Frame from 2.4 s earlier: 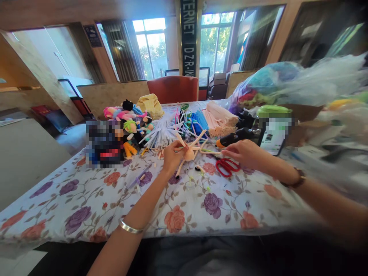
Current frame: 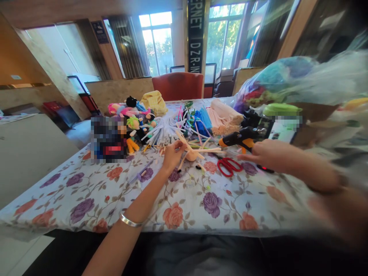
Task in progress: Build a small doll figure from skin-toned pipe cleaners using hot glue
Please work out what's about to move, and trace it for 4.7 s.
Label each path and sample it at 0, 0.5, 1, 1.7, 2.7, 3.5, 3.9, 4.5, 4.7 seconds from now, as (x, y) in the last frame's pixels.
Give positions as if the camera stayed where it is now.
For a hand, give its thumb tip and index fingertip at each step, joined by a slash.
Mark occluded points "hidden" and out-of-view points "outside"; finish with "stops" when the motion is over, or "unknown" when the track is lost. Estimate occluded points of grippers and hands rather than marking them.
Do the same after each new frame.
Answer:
peach pipe cleaner doll figure: (192, 153) (193, 153) (197, 152) (201, 166) (202, 167) (201, 167) stops
black and orange hot glue gun: (246, 141) (245, 140) (251, 129) (239, 138) stops
left hand: (187, 145)/(188, 146) (196, 161)/(194, 154) (197, 159)/(200, 148) (198, 176)/(202, 161) (198, 175)/(202, 162) (198, 174)/(201, 160) (197, 173)/(201, 160) stops
right hand: (238, 157)/(260, 162) (237, 148)/(239, 151) (238, 136)/(238, 141) (227, 149)/(231, 154) (226, 149)/(232, 155) (225, 150)/(233, 157) stops

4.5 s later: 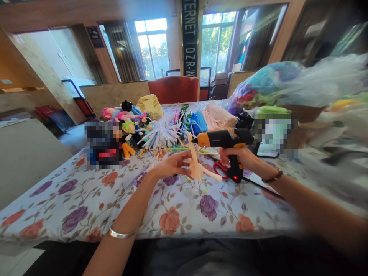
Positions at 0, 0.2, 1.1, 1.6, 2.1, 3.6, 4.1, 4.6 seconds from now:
right hand: (220, 154)/(228, 160) (220, 155)/(228, 160) (222, 155)/(224, 158) (222, 153)/(222, 154) (222, 151)/(222, 153) (222, 155)/(224, 156) stops

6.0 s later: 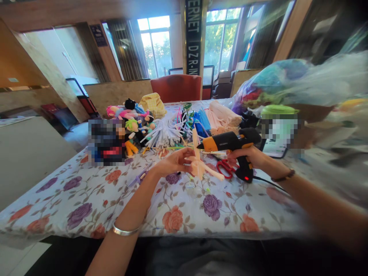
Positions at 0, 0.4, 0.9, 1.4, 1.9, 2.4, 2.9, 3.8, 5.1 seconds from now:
black and orange hot glue gun: (236, 146) (236, 147) (238, 145) (242, 139) (240, 140) (240, 142) (239, 143) (238, 145) (238, 148)
right hand: (228, 157)/(233, 161) (228, 159)/(234, 165) (230, 158)/(232, 160) (231, 147)/(232, 150) (229, 149)/(230, 151) (229, 152)/(230, 154) (229, 154)/(230, 155) (229, 158)/(230, 159) (229, 160)/(232, 163)

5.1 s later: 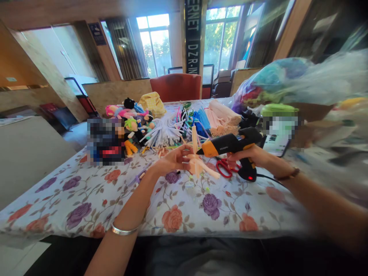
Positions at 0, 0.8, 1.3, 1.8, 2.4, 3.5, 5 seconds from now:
right hand: (228, 160)/(231, 162) (230, 157)/(233, 161) (230, 158)/(235, 161) (231, 160)/(237, 164) (233, 161)/(240, 165) (229, 155)/(231, 157) (231, 159)/(232, 161)

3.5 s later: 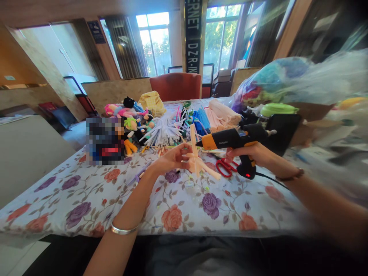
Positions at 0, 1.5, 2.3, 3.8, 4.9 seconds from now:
right hand: (228, 154)/(231, 157) (230, 159)/(232, 160) (231, 161)/(236, 164) (237, 162)/(246, 165) (234, 163)/(235, 164)

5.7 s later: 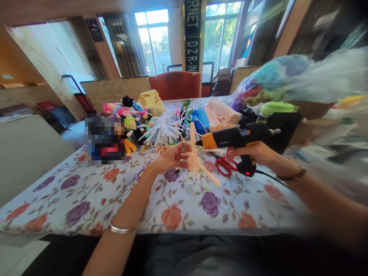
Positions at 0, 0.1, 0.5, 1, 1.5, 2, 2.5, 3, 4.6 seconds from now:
peach pipe cleaner doll figure: (194, 161) (194, 161) (194, 160) (192, 159) (193, 159) (193, 160) (193, 161) (191, 155) (177, 139)
black and orange hot glue gun: (238, 142) (237, 141) (237, 144) (237, 146) (240, 143) (237, 144) (237, 147) (245, 143) (250, 141)
left hand: (190, 167)/(190, 151) (190, 167)/(190, 151) (189, 166)/(189, 151) (189, 166)/(189, 150) (189, 166)/(189, 150) (189, 166)/(189, 151) (189, 166)/(189, 151) (189, 160)/(186, 147) (182, 143)/(174, 139)
right hand: (228, 154)/(231, 155) (228, 153)/(230, 154) (228, 159)/(232, 161) (231, 162)/(234, 164) (232, 159)/(235, 161) (227, 158)/(230, 161) (229, 163)/(232, 165) (237, 157)/(238, 158) (246, 144)/(265, 151)

